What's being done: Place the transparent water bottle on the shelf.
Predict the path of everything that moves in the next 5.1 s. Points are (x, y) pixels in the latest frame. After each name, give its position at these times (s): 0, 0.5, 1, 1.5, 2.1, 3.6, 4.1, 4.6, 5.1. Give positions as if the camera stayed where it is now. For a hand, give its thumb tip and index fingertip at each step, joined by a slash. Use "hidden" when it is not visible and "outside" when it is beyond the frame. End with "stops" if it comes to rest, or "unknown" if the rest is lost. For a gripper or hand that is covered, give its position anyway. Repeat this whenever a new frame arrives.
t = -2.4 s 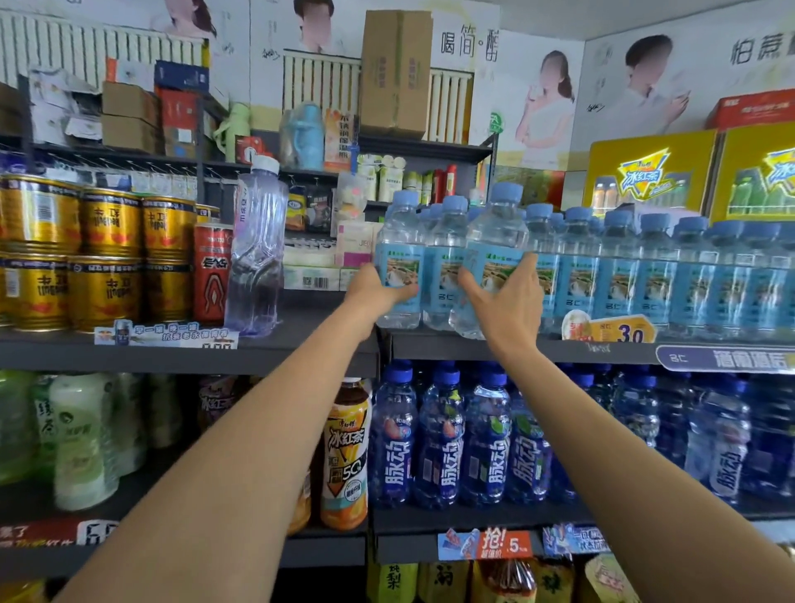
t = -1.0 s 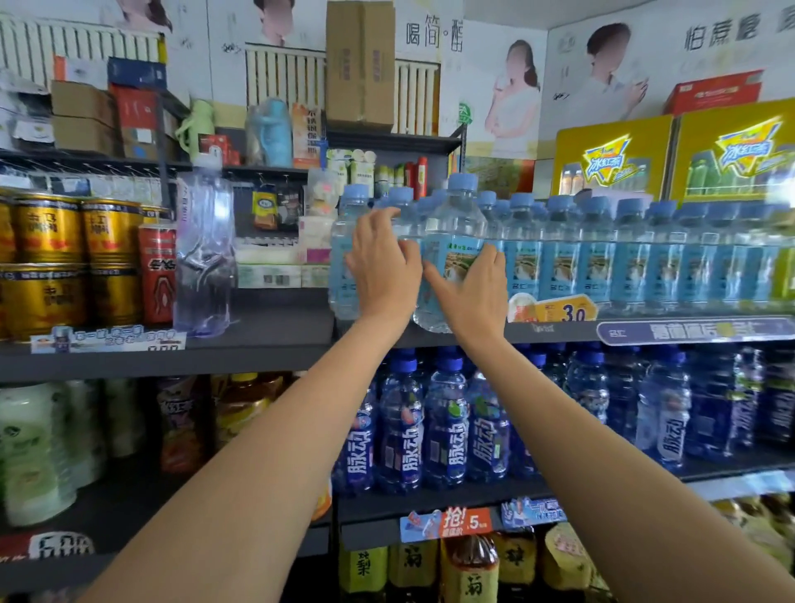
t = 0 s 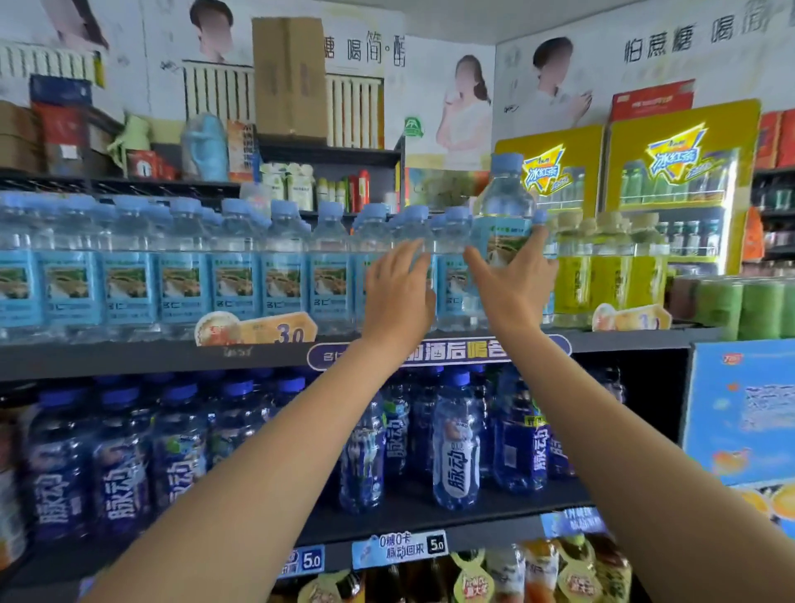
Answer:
clear water bottle with blue label: (502, 236) (559, 260) (529, 250) (301, 230) outside outside stops
left hand: (423, 278)/(425, 238) (506, 313)/(502, 275) (488, 302)/(475, 266) (314, 301)/(279, 264) outside outside outside (26, 553)/(47, 511) outside
right hand: (470, 243)/(532, 225) (539, 270)/(585, 257) (515, 263)/(549, 249) (263, 243)/(336, 217) outside outside (38, 474)/(34, 491) (130, 529)/(116, 549) outside

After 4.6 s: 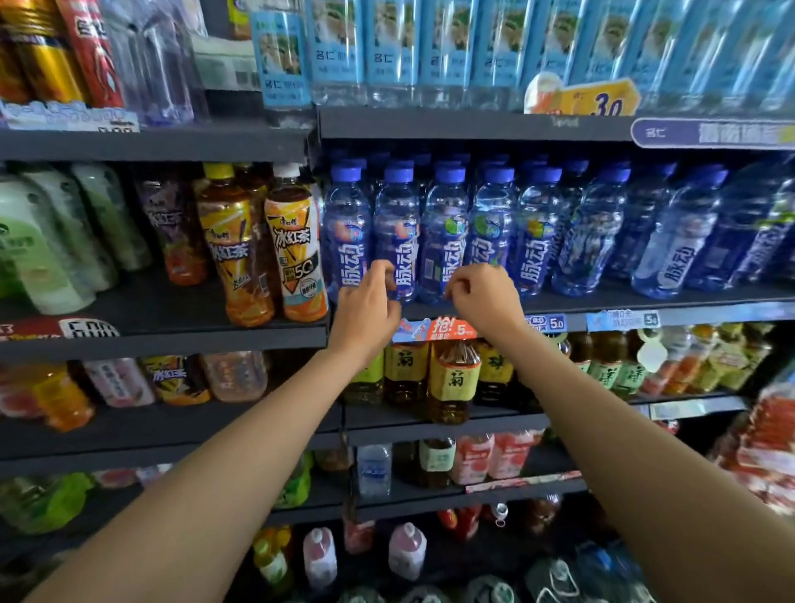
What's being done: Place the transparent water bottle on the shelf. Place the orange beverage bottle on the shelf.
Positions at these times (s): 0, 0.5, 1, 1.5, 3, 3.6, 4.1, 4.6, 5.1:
orange juice bottle with yellow cap: (60, 397) (60, 397) (60, 397) (40, 390) outside outside outside outside outside
left hand: (390, 293)/(392, 265) (266, 382)/(264, 342) outside outside outside outside outside outside outside
right hand: (466, 281)/(449, 297) (301, 344)/(305, 352) (2, 504)/(24, 513) outside/(20, 408) outside outside outside outside outside

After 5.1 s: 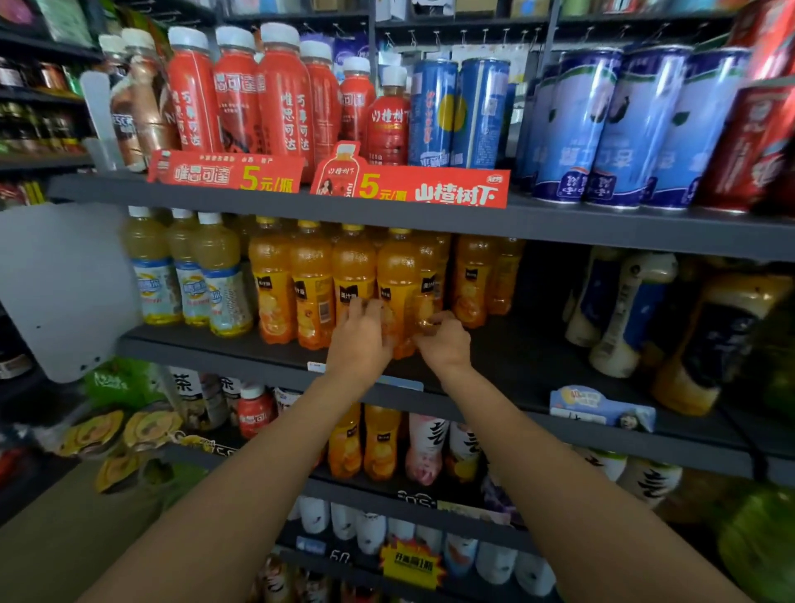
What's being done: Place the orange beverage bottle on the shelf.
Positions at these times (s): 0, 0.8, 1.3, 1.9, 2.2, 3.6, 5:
white-label drink bottle with black cap: outside outside outside outside outside (653, 515) (291, 445)
left hand: (386, 331)/(380, 299) outside outside outside outside (649, 550)/(630, 492) (258, 408)/(245, 390)
right hand: (412, 330)/(424, 322) outside outside outside outside (652, 534)/(689, 486) (249, 459)/(283, 413)

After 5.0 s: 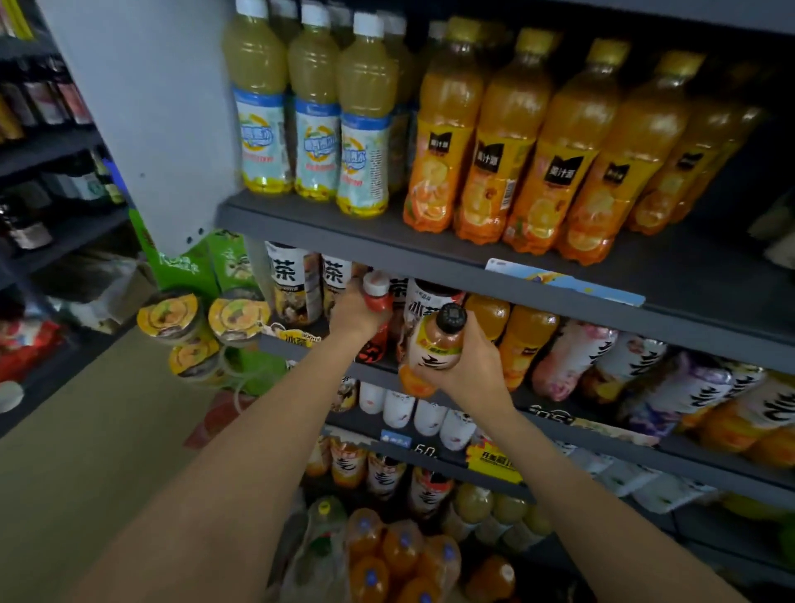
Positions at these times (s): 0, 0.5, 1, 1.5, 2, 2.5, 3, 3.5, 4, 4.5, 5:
white-label drink bottle with black cap: (431, 351) (402, 346) (455, 371) (459, 372) (528, 387) (558, 418) (711, 390) (693, 272) (603, 257) (794, 209) (756, 203)
red drink bottle with white cap: (374, 317) (371, 316) (369, 310) (379, 321) (420, 339) (473, 346) (703, 239) (680, 38) outside outside outside
left hand: (392, 306)/(367, 285) (381, 320)/(361, 284) (381, 312)/(365, 281) (389, 336)/(382, 290) (432, 357)/(444, 290) (492, 359)/(509, 286) (766, 243)/(745, 149) outside outside outside outside
right hand: (409, 365)/(441, 316) (374, 355)/(412, 311) (425, 370)/(471, 347) (432, 375)/(474, 349) (497, 377)/(569, 345) (529, 405)/(598, 382) (683, 382)/(750, 335) (662, 271)/(729, 185) (571, 250)/(626, 174) (752, 177)/outside (727, 180)/outside

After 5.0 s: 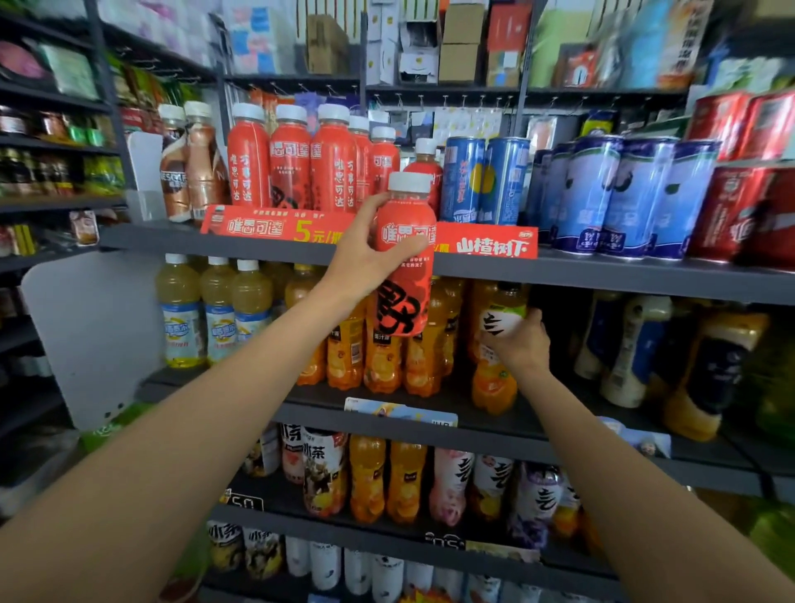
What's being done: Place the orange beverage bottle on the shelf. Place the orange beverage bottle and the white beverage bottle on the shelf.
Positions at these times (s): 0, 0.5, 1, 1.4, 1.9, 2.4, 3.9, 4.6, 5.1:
white-label drink bottle with black cap: (499, 346) (456, 348) (456, 348) (456, 348) (456, 348) (456, 348) (456, 348) (489, 341) (470, 338)
red drink bottle with white cap: (404, 255) (378, 226) (371, 129) (385, 157) (378, 169) hidden (375, 178) stops
orange juice bottle with yellow cap: (366, 479) (366, 479) (366, 479) (366, 479) (366, 479) (366, 479) (506, 361) (530, 340) (502, 334)
left hand: (423, 235)/(398, 192) (383, 198)/(363, 153) (303, 149)/(319, 138) (343, 209)/(347, 204) (319, 245)/(333, 234) (348, 433)/(361, 425) (498, 387)/(501, 350) (499, 362)/(466, 331) (481, 358)/(450, 333)
right hand: (476, 333)/(522, 313) (362, 239)/(397, 187) (325, 156)/(380, 79) (352, 177)/(395, 116) (354, 171)/(389, 134) (389, 456)/(390, 447) (479, 353)/(531, 334) (516, 341)/(539, 320) (494, 349)/(514, 337)

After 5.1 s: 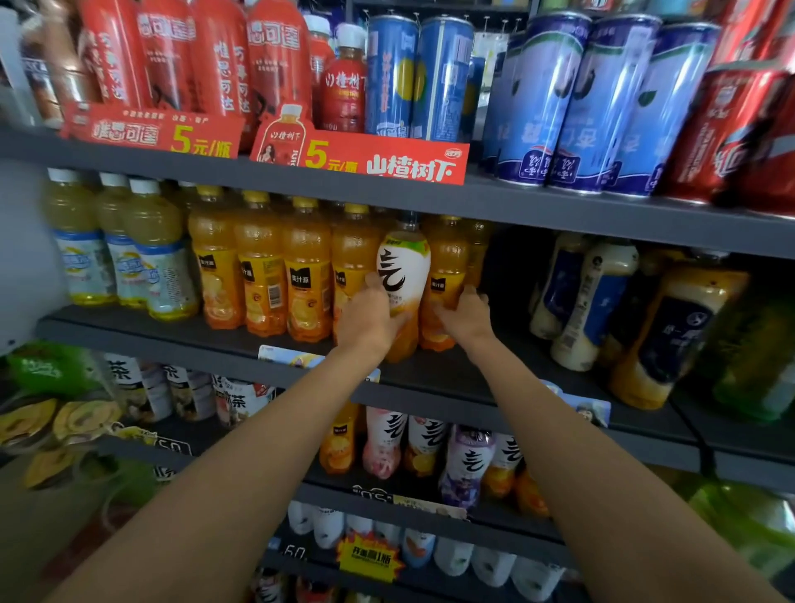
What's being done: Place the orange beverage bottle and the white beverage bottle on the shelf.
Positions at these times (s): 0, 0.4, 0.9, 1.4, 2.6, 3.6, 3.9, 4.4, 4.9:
white-label drink bottle with black cap: (401, 286) (403, 282) (415, 281) (415, 281) (403, 278) (415, 336) (347, 446) (321, 433) (345, 427)
orange juice bottle with yellow cap: (339, 439) (339, 439) (339, 439) (333, 427) (452, 295) (425, 278) stops
left hand: (409, 309)/(378, 280) (392, 313)/(372, 285) (257, 429)/(259, 409) (265, 454)/(271, 430) (416, 307)/(383, 288) (382, 382)/(389, 322) (323, 494)/(340, 436) (321, 448)/(305, 419) (344, 441)/(324, 421)
right hand: (430, 300)/(459, 288) (438, 319)/(446, 295) (312, 441)/(353, 414) (302, 422)/(353, 408) (430, 307)/(465, 302) (381, 382)/(390, 351) (301, 504)/(332, 463) (304, 470)/(322, 432) (331, 465)/(349, 436)

